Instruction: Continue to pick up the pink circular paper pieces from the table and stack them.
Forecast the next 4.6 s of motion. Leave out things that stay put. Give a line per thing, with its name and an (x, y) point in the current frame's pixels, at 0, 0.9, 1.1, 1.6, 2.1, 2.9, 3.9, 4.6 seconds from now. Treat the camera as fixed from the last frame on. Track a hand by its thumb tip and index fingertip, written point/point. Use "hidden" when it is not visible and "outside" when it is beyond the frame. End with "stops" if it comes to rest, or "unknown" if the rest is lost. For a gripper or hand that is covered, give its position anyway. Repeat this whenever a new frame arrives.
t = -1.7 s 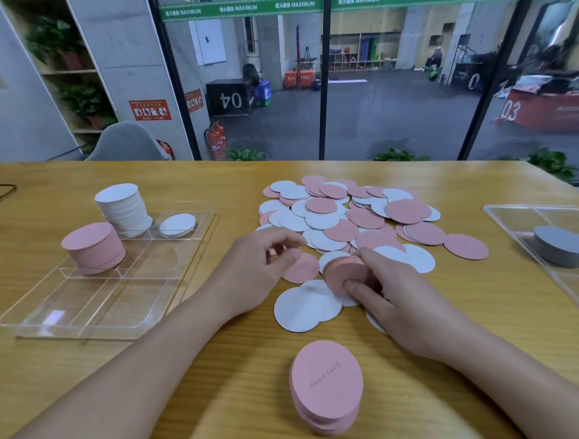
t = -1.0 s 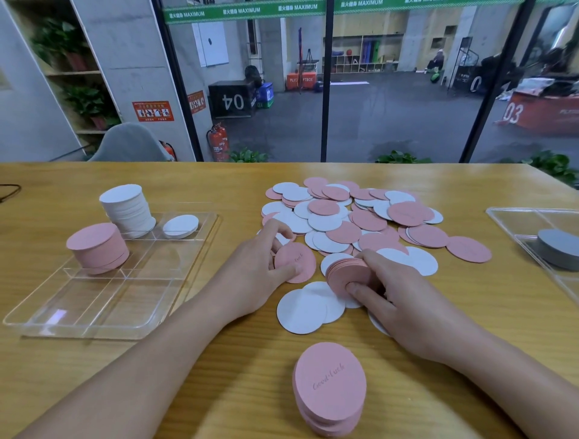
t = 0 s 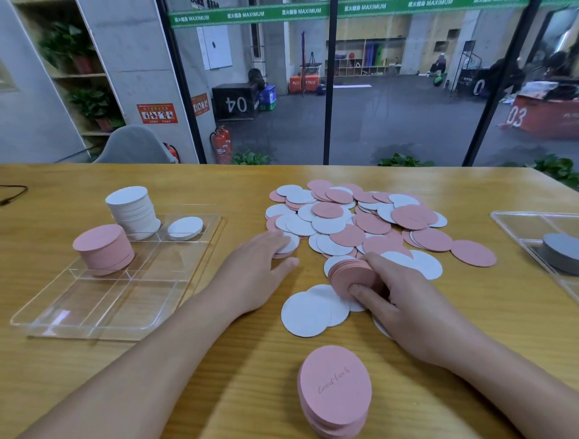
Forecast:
pink paper circle: (281, 253) (277, 245) (277, 245) (270, 248) (278, 246) (333, 274) hidden hidden
pink paper circle: hidden hidden hidden hidden hidden (247, 263) (272, 269) (322, 270)
left hand: (295, 261)/(288, 256) (277, 249)/(271, 254) (298, 244)/(279, 224) (279, 256)/(274, 256) (289, 253)/(281, 221) (316, 265)/(332, 267) (283, 279)/(279, 255) (303, 258)/(307, 263)
right hand: (357, 288)/(369, 292) (356, 290)/(369, 294) (354, 291)/(368, 294) (356, 290)/(371, 293) (357, 290)/(369, 293) (355, 291)/(358, 286) (357, 288)/(367, 288) (356, 288)/(371, 289)

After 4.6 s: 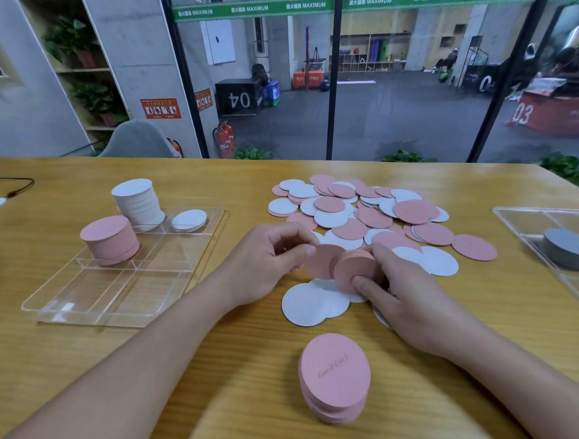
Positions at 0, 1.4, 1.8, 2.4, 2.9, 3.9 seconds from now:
small bunch of pink paper circles: (356, 270) (354, 271) (353, 269) (348, 269) (342, 347) hidden
pink paper circle: hidden (300, 242) (338, 268) hidden hidden hidden
left hand: (305, 250)/(309, 255) (288, 233)/(286, 236) (319, 267)/(337, 266) (319, 259)/(322, 263) (308, 263)/(311, 263) (306, 357)/(299, 384)
right hand: (357, 279)/(371, 281) (357, 278)/(370, 281) (355, 279)/(365, 279) (363, 270)/(360, 257) (362, 343)/(364, 349) (330, 392)/(393, 392)

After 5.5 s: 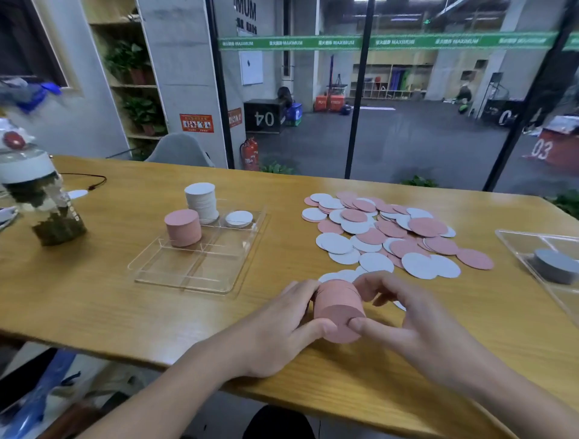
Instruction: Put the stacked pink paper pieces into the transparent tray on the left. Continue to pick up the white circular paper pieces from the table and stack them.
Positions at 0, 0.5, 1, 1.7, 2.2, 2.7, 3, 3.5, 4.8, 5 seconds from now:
tall stack of pink paper circles: (339, 310) (176, 243) (162, 253) stops
small stack of white paper circles: hidden hidden hidden hidden hidden hidden hidden (391, 279) (418, 275) (419, 275)
white paper circle: (411, 294) (411, 294) (411, 294) (411, 294) (411, 294) (411, 294) (411, 294) (411, 294) (379, 253) (375, 263)
left hand: (332, 321)/(330, 304) (141, 239)/(157, 248) (143, 245)/(154, 255) (325, 251)/(323, 240) (388, 256)/(365, 231) (374, 249)/(364, 235) (366, 245)/(360, 238) (393, 288)/(394, 268) (361, 251)/(368, 262) (346, 256)/(370, 262)
right hand: (356, 324)/(358, 299) (177, 235)/(190, 244) (164, 242)/(184, 251) (331, 253)/(333, 260) (433, 236)/(448, 223) (400, 253)/(404, 239) (392, 250)/(399, 232) (398, 297)/(401, 275) (417, 281)/(428, 284) (418, 280)/(429, 285)

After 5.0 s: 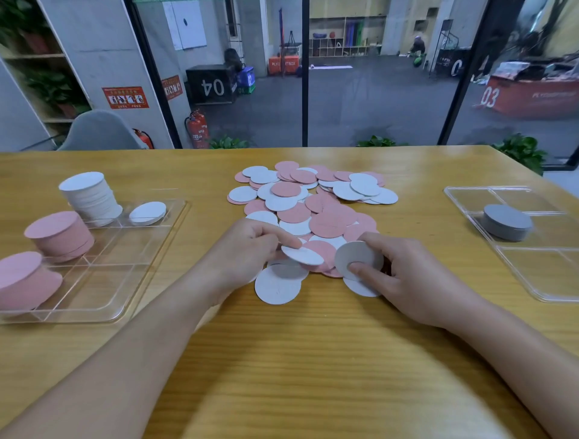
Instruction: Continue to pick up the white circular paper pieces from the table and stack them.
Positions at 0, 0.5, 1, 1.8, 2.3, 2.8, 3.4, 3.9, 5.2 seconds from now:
small stack of white paper circles: (357, 260) (341, 263) (335, 267) (334, 269) (330, 275) stops
white paper circle: (302, 254) (326, 265) hidden hidden hidden hidden hidden hidden hidden
white paper circle: (278, 285) (278, 285) (281, 286) (307, 277) hidden hidden hidden hidden hidden
white paper circle: hidden hidden hidden hidden hidden (266, 237) (288, 262) hidden hidden
white paper circle: hidden hidden hidden hidden (289, 269) (289, 269) (289, 269) (289, 269) (282, 243)
left hand: (271, 247)/(300, 251) (311, 255)/(320, 245) (279, 302)/(279, 271) (288, 262)/(291, 264) (295, 256)/(291, 236) (256, 227)/(257, 235) (279, 248)/(279, 248) (284, 253)/(300, 248) (273, 242)/(275, 224)
right hand: (356, 266)/(370, 270) (336, 269)/(338, 259) (333, 275)/(351, 278) (333, 277)/(335, 266) (328, 281)/(342, 282) (329, 281)/(343, 283) (330, 282)/(345, 285) (329, 281)/(340, 284) (329, 281)/(341, 282)

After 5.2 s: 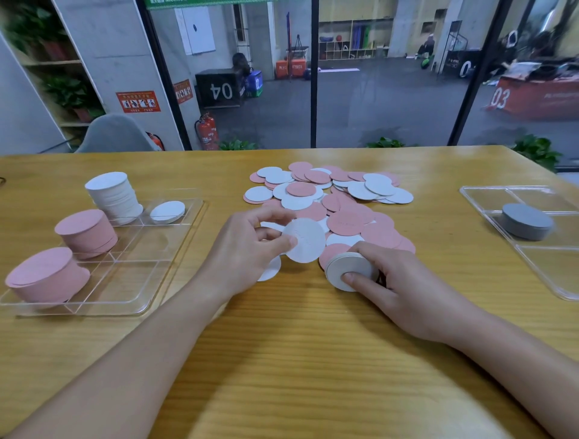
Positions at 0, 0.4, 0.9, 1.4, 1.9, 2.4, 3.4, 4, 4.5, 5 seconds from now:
white paper circle: (303, 240) (323, 266) hidden hidden hidden hidden hidden hidden hidden hidden
white paper circle: (263, 266) (262, 265) (261, 265) (274, 259) (303, 258) hidden hidden hidden hidden hidden
white paper circle: hidden hidden hidden hidden hidden (284, 240) (288, 241) (303, 250) (330, 268) hidden
left hand: (293, 240)/(296, 222) (310, 253)/(313, 255) (276, 266)/(266, 241) (280, 268)/(273, 240) (293, 246)/(291, 250) (286, 240)/(296, 227) (284, 243)/(295, 223) (291, 238)/(300, 235) (310, 253)/(324, 256) (294, 246)/(275, 224)
right hand: (350, 277)/(361, 279) (351, 276)/(352, 268) (349, 277)/(360, 277) (348, 276)/(361, 277) (348, 278)/(360, 280) (347, 278)/(362, 281) (347, 277)/(362, 278) (348, 278)/(360, 280) (345, 282)/(352, 278) (343, 282)/(357, 282)

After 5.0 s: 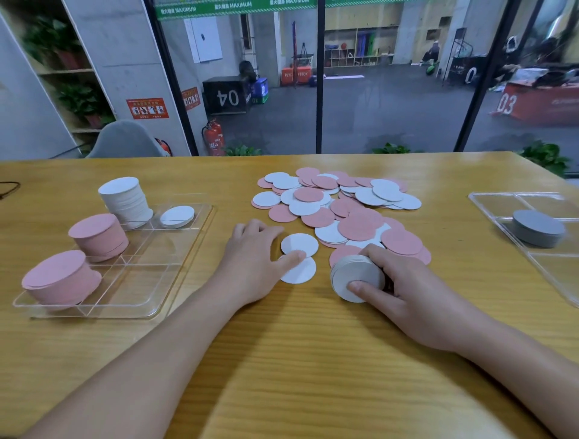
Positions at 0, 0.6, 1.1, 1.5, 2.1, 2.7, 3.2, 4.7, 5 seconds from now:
small stack of white paper circles: (356, 278) (357, 277) (357, 277) (357, 278) (355, 278) (356, 277) (356, 278) (311, 353) (311, 353)
white paper circle: (299, 245) (304, 246) (297, 239) (321, 269) hidden hidden hidden hidden hidden
white paper circle: (296, 269) (296, 269) (296, 269) (296, 269) (287, 264) (293, 253) (297, 260) hidden hidden
white paper circle: hidden hidden hidden hidden hidden hidden hidden (392, 290) (380, 281)
left hand: (302, 252)/(283, 229) (306, 246)/(295, 229) (298, 240)/(290, 220) (313, 257)/(308, 259) (291, 275)/(287, 245) (286, 247)/(286, 237) (294, 250)/(295, 238) (348, 250)/(364, 244) (344, 258)/(364, 253)
right hand: (353, 288)/(367, 288) (353, 286)/(369, 288) (353, 287)/(367, 288) (353, 287)/(363, 286) (353, 287)/(370, 290) (354, 286)/(370, 290) (354, 287)/(370, 289) (382, 288)/(397, 270) (370, 287)/(384, 269)

